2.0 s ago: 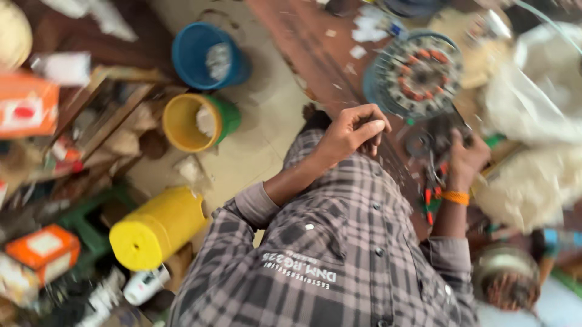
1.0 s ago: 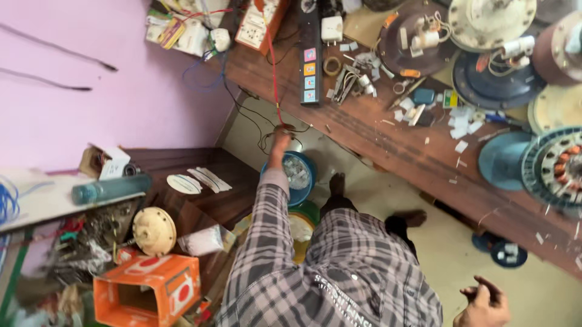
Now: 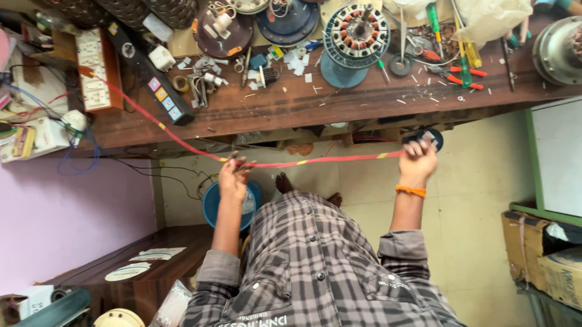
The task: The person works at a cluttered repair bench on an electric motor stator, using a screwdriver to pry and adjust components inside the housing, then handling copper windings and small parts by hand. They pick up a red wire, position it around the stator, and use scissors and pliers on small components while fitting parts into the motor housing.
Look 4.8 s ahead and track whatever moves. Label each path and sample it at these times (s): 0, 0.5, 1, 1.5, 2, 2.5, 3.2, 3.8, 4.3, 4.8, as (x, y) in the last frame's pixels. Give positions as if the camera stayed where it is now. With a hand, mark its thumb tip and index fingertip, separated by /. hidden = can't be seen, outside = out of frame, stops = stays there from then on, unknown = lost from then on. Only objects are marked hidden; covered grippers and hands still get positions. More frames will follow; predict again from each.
red wire: (296, 163) (263, 199) (213, 141) (288, 154) (378, 155) (419, 112) (417, 128) (377, 111) (379, 111) (371, 105)
left hand: (230, 148)/(236, 139) (181, 177)/(172, 166) (161, 85)/(152, 84) (105, 19)/(64, 27) (213, 68)/(218, 65) (418, 106)/(424, 103) (367, 136)/(367, 128) (318, 102)/(331, 92) (325, 92)/(339, 84) (323, 98)/(336, 88)
right hand: (439, 131)/(434, 122) (482, 220)/(476, 221) (406, 168)/(402, 174) (426, 193)/(418, 197) (478, 164)/(478, 164) (425, 140)/(428, 137) (512, 79)/(504, 75) (476, 85)/(477, 83) (477, 87)/(485, 79) (446, 77)/(448, 68)

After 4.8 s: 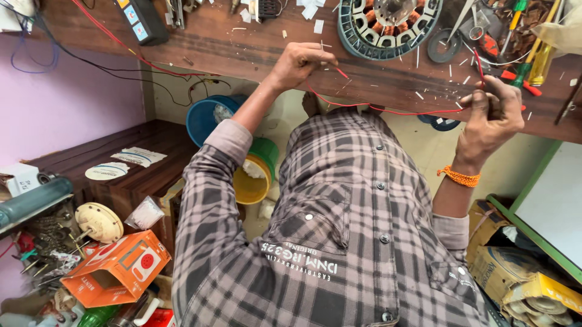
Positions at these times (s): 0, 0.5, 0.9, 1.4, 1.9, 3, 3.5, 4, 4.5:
left hand: (322, 63)/(340, 57) (328, 57)/(351, 54) (315, 58)/(336, 53) (324, 60)/(347, 56) (326, 56)/(348, 55) (326, 54)/(347, 49) (332, 59)/(348, 48) (332, 59)/(347, 47) (332, 52)/(350, 46)
right hand: (478, 89)/(486, 79) (462, 96)/(470, 90) (455, 88)/(455, 82) (465, 84)/(464, 81) (437, 75)/(430, 68) (431, 67)/(421, 60) (430, 58)/(432, 50) (430, 61)/(429, 54) (437, 55)/(436, 49)

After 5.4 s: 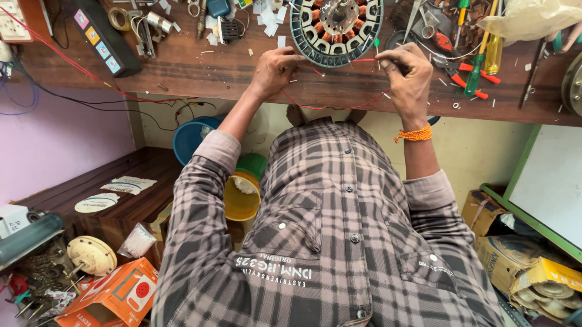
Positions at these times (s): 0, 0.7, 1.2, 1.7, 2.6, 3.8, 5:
red wire: (329, 107) (329, 109) (124, 101) (225, 128) (363, 166) (79, 71) (79, 71)
left hand: (299, 61)/(314, 54) (252, 83)/(251, 70) (294, 71)/(292, 61) outside (160, 17)/(160, 6) (358, 109)/(351, 105) (338, 35)/(337, 25)
right hand: (382, 61)/(379, 56) (431, 78)/(428, 69) (345, 84)/(343, 83) (480, 137)/(467, 134) (430, 172)/(421, 166) (345, 63)/(365, 54) outside

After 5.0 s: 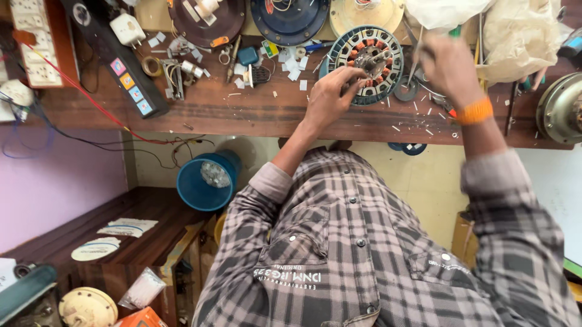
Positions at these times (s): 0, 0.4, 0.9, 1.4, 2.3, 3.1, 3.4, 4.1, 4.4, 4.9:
copper-wound motor stator with shaft: (368, 64) (368, 64) (368, 64) (368, 64) (353, 48) (344, 54) (352, 62) stops
small white paper piece: hidden hidden hidden hidden hidden hidden (547, 32) (392, 117) (377, 139) (393, 129)
left hand: (362, 83)/(361, 76) (339, 112)/(338, 107) (344, 113)/(341, 108) (361, 73)/(358, 69) (353, 72)/(344, 62) (323, 62)/(336, 42) (339, 66)/(335, 54) (373, 122)/(372, 106) (377, 144)/(370, 137) (388, 126)/(387, 135)
right hand: (409, 50)/(414, 51) (345, 44)/(349, 43) (390, 36)/(392, 31) (433, 95)/(430, 101) (421, 96)/(412, 102) (532, 21)/(548, 13) (541, 17)/(559, 5) (398, 119)/(399, 115) (374, 141)/(383, 140) (401, 133)/(397, 129)

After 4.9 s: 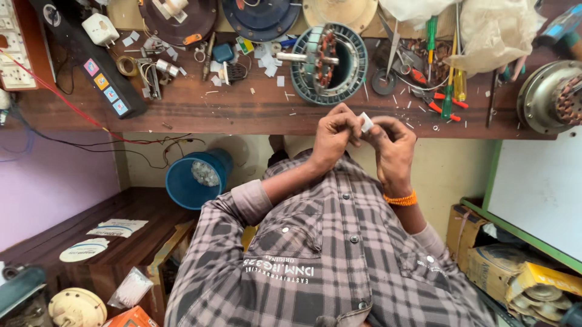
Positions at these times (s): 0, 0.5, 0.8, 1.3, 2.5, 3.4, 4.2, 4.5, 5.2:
small white paper piece: (366, 122) (383, 117) (378, 121) (385, 130) (383, 112) (395, 113) (383, 130) (381, 126) (382, 121)
left hand: (361, 119)/(360, 128) (379, 122)/(382, 107) (374, 122)/(378, 116) (376, 138)/(382, 129) (380, 118)/(378, 107) (384, 116)/(383, 111) (376, 130)/(379, 123) (369, 127)/(373, 120) (379, 127)/(376, 119)
right hand: (373, 126)/(370, 122) (390, 119)/(392, 113) (383, 123)/(386, 119) (462, 122)/(468, 121) (391, 118)/(394, 107) (406, 121)/(399, 111) (387, 128)/(394, 127) (382, 128)/(388, 120) (383, 121)/(388, 116)

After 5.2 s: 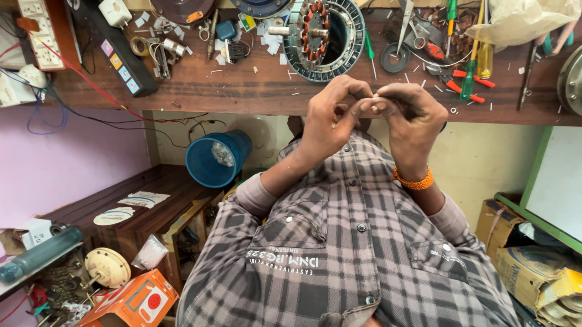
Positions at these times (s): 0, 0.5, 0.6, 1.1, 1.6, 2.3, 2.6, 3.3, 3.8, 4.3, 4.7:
small white paper piece: (376, 97) (365, 109) (364, 112) (340, 122) (362, 105) (392, 111) (396, 111) (399, 118) (373, 143) (342, 174) (400, 270)
left hand: (369, 103)/(367, 94) (361, 102)/(364, 96) (360, 111)/(363, 105) (337, 131)/(337, 120) (353, 107)/(352, 101) (360, 293)/(371, 284) (370, 290)/(381, 276) (376, 273)/(356, 277) (335, 268)/(318, 251) (340, 181)/(332, 178) (348, 213)/(345, 187)
right hand: (378, 98)/(384, 92) (370, 101)/(371, 104) (368, 103)/(368, 105) (340, 116)/(341, 116) (368, 103)/(372, 95) (417, 86)/(409, 84) (422, 84)/(413, 84) (419, 93)/(411, 93) (447, 89)/(432, 94) (348, 187)/(353, 170) (392, 215)/(391, 221)

